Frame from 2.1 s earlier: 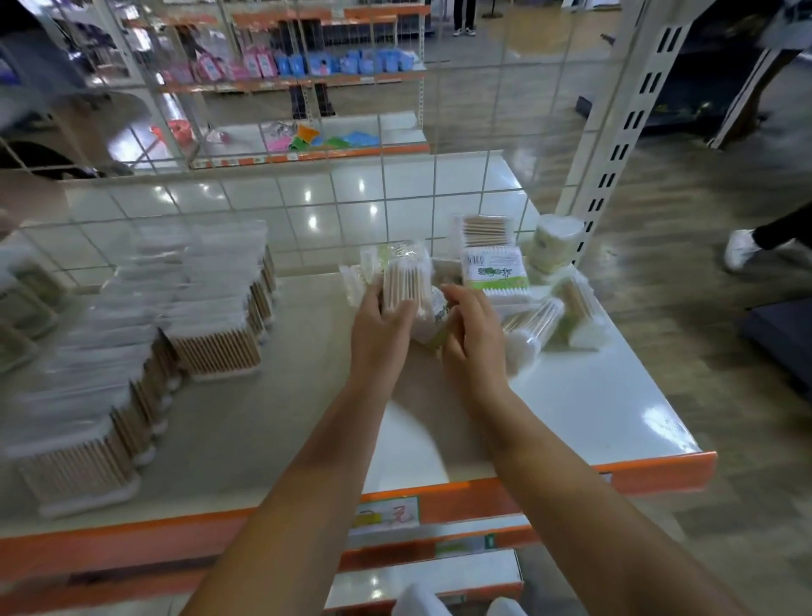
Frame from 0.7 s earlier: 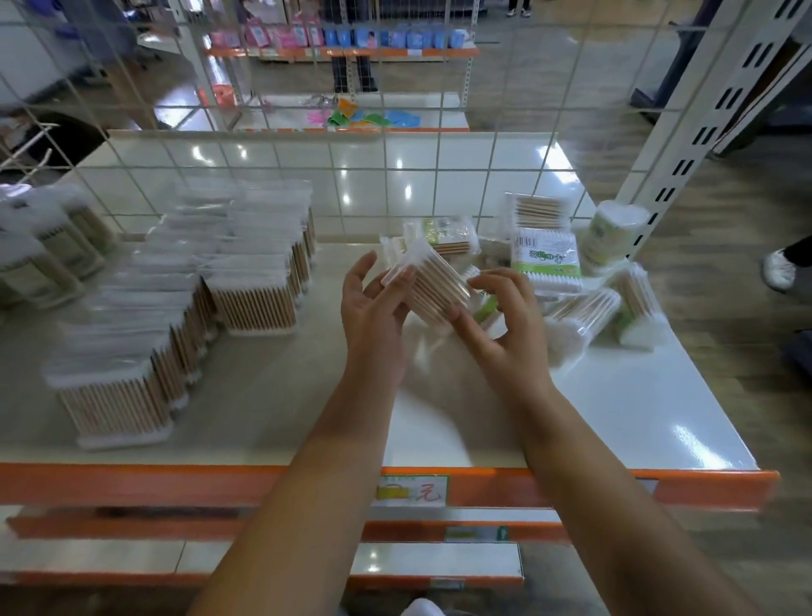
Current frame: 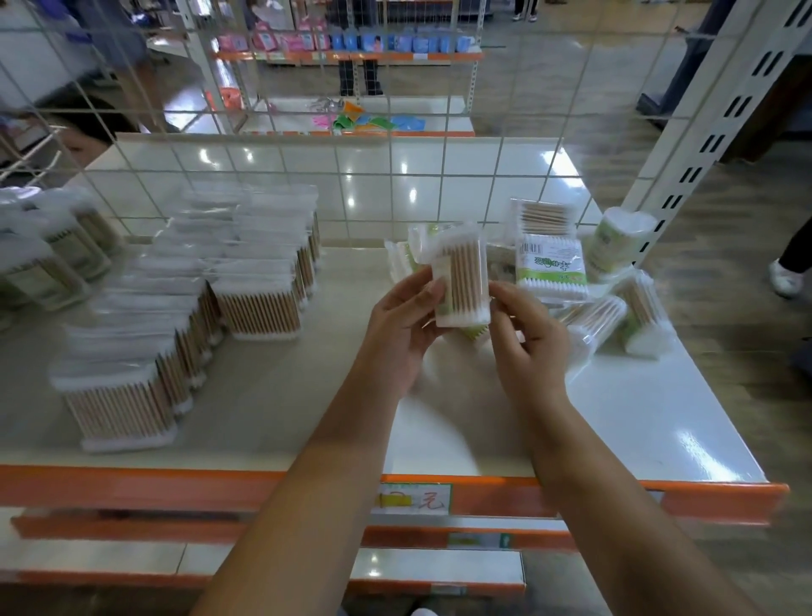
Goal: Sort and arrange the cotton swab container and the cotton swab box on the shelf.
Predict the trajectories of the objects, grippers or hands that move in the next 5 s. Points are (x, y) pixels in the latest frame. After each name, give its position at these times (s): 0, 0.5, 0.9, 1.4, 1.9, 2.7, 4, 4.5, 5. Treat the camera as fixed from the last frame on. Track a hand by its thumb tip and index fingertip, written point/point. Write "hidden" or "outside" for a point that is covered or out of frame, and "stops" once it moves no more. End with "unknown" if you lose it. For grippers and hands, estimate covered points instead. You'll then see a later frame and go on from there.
clear cotton swab container: (461, 278) (469, 288) (470, 289) (324, 219) outside (4, 298) (34, 282) stops
green-label cotton swab pack: (476, 333) (476, 333) (476, 333) (476, 333) (476, 333) (476, 333) (476, 333) (476, 333) (464, 314)
left hand: (459, 288)/(457, 267) (478, 303)/(450, 262) (484, 320)/(445, 260) (255, 256)/(235, 193) outside outside (183, 332)/(204, 303) (400, 350)/(404, 330) (463, 330)/(459, 313)
right hand: (496, 306)/(480, 281) (492, 318)/(503, 256) (458, 309)/(499, 249) (295, 236)/(331, 168) outside outside/(2, 263) (273, 325)/(285, 292) (471, 349)/(473, 314) (461, 312)/(462, 273)

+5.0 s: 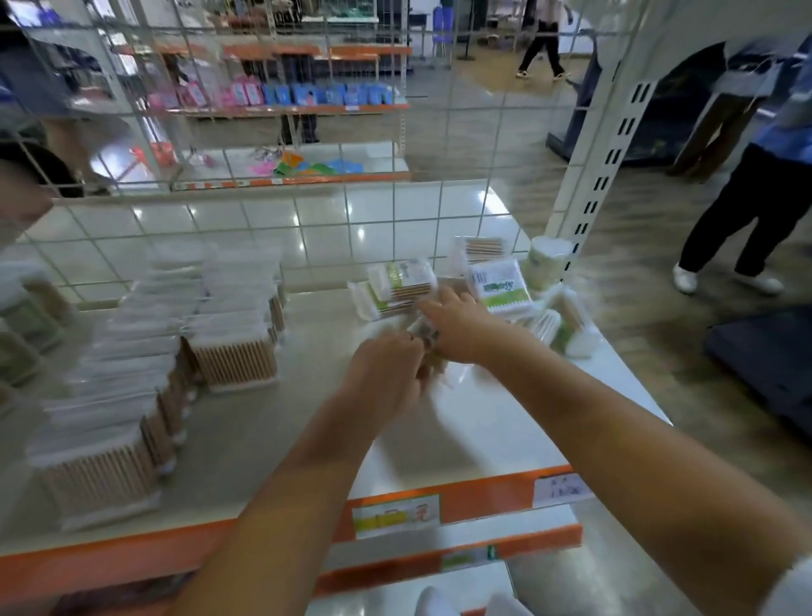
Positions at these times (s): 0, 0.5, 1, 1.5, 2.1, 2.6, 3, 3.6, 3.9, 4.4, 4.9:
green-label cotton swab pack: (429, 340) (427, 339) (443, 312) (437, 314) (409, 364) (422, 336) (414, 325) (369, 335) (289, 346) (235, 371) (235, 374)
left hand: (430, 355)/(424, 340) (428, 368)/(420, 344) (428, 338)/(398, 302) (415, 342)/(406, 323) (406, 336)/(395, 303) (408, 355)/(410, 335) (420, 351)/(406, 333) (344, 363)/(348, 337) (214, 329)/(210, 297) (116, 369)/(120, 342) (156, 358)/(157, 330)
right hand: (426, 339)/(422, 304) (424, 338)/(422, 299) (450, 323)/(459, 272) (450, 331)/(469, 294) (430, 367)/(433, 329) (437, 341)/(453, 317) (445, 331)/(433, 316) (369, 344)/(371, 310) (297, 354)/(291, 319) (250, 364)/(244, 336) (253, 363)/(268, 311)

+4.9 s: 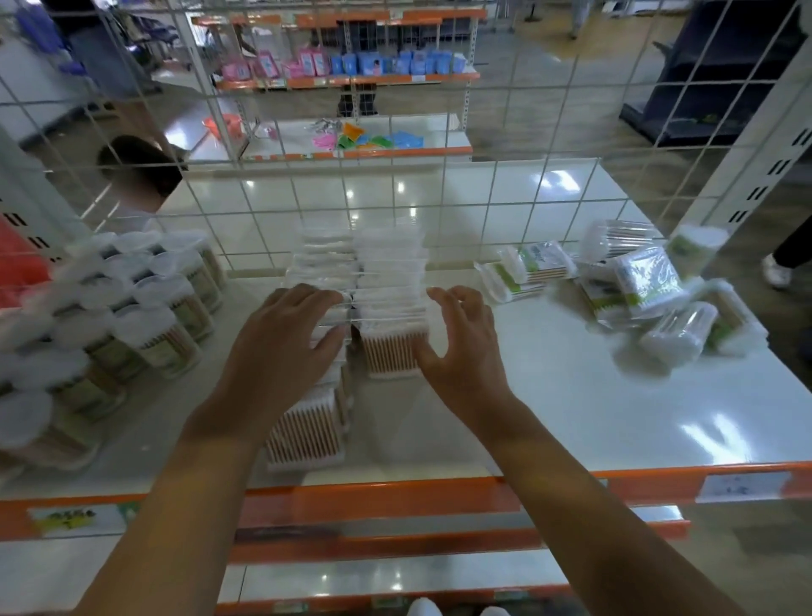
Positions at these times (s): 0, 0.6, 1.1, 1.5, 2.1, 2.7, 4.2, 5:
green-label cotton swab pack: (647, 278) (647, 278) (642, 264) (638, 273) (596, 284) (493, 346) (471, 294) (399, 348)
left hand: (337, 328)/(336, 302) (571, 336)/(557, 309) (608, 296)/(604, 281) (611, 316)/(603, 294) (592, 328)/(565, 282) (483, 305)/(471, 249) (483, 345)/(455, 328) (332, 329)/(330, 315)
right hand: (415, 338)/(429, 290) (580, 336)/(585, 302) (636, 275)/(656, 240) (646, 267)/(664, 225) (608, 291)/(637, 240) (559, 307)/(586, 266) (489, 280)/(469, 293) (421, 337)/(419, 313)

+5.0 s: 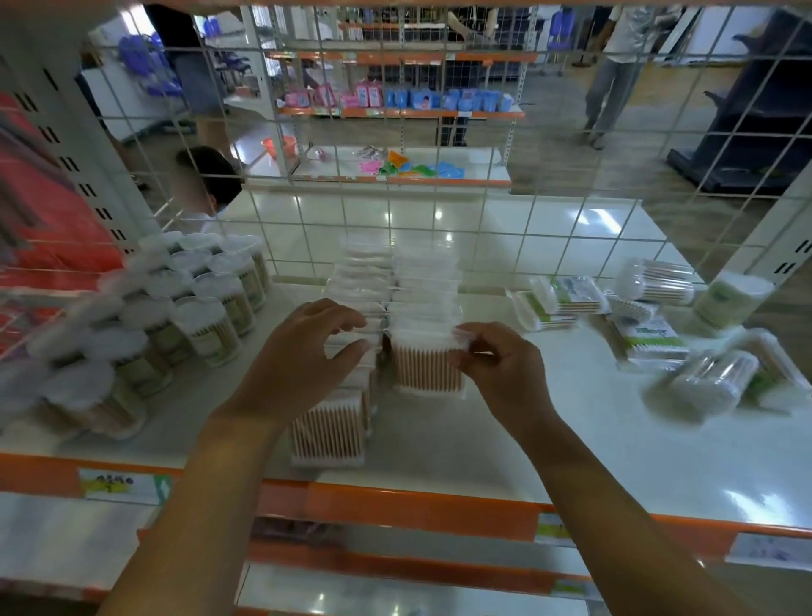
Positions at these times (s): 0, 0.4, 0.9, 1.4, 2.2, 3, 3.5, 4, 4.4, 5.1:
green-label cotton swab pack: (428, 361) (419, 372) stops
clear cotton swab container: (714, 381) (714, 381) (714, 381) (714, 381) hidden (715, 378) (714, 361) (699, 356) (691, 380) (676, 372)
left hand: (367, 336)/(366, 322) (358, 347)/(356, 337) (360, 341)/(360, 330) (489, 338)/(482, 320) (669, 376)/(660, 370) (615, 383)/(614, 379) (717, 376)/(678, 349) (708, 389)/(691, 345) (707, 390)/(688, 326) (652, 357)/(647, 324)
right hand: (449, 353)/(449, 330) (440, 363)/(443, 337) (433, 361)/(438, 331) (513, 358)/(517, 322) (729, 368)/(728, 349) (695, 380)/(705, 387) (702, 396)/(707, 387) (706, 400)/(705, 381) (744, 381)/(767, 341) (714, 385)/(731, 365)

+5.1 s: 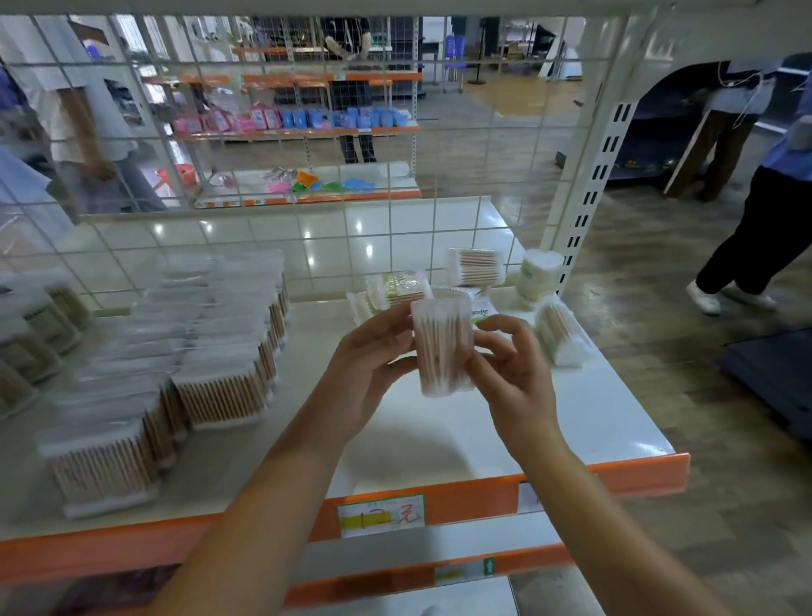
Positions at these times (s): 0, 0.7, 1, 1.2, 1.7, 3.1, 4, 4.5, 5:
clear cotton swab container: (443, 345) (432, 366) (382, 359) (313, 354) (68, 328) outside outside stops
left hand: (412, 334)/(424, 305) (434, 378)/(433, 332) (388, 379)/(373, 331) (321, 368)/(299, 320) (2, 345)/(35, 303) outside (83, 378)/(125, 349) (285, 341)/(297, 310) (369, 293)/(371, 280)
right hand: (463, 352)/(471, 331) (419, 373)/(450, 301) (358, 395)/(378, 308) (303, 391)/(315, 306) (59, 366)/(72, 281) outside (136, 383)/(141, 324) (331, 351)/(325, 305) (407, 277)/(396, 269)

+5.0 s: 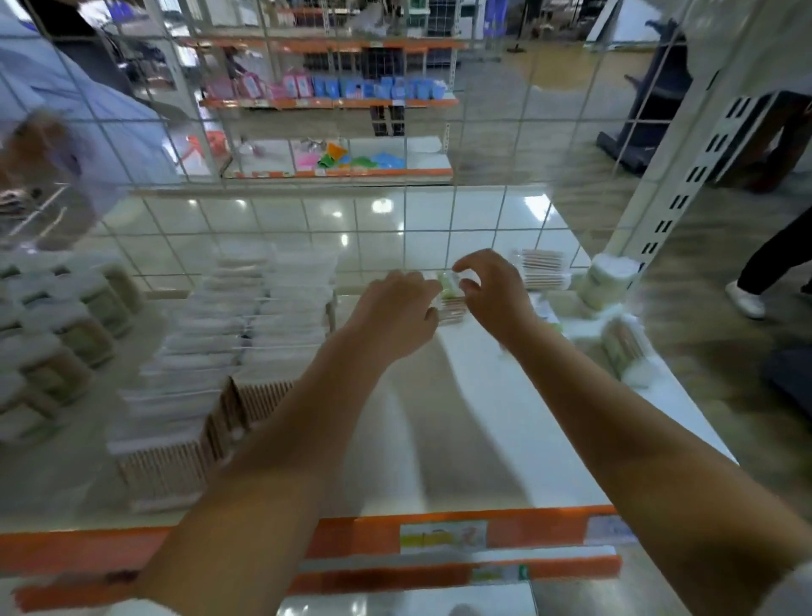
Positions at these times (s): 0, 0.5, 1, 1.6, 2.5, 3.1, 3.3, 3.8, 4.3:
green-label cotton swab pack: (449, 292) (442, 294) (446, 295) (449, 321) (433, 338) (375, 351) (321, 368) (277, 411) (270, 417)
left hand: (433, 298)/(433, 282) (427, 321)/(426, 312) (429, 338)/(429, 322) (441, 340)/(414, 303) (438, 343)/(427, 315) (327, 344)/(345, 323) (228, 350)/(249, 328) (159, 408)/(185, 400) (177, 415)/(188, 398)
right hand: (468, 280)/(456, 269) (457, 292)/(457, 262) (465, 305)/(463, 260) (462, 323)/(468, 306) (433, 350)/(439, 337) (387, 346)/(384, 311) (335, 360)/(325, 331) (288, 400)/(299, 375) (267, 403)/(278, 379)

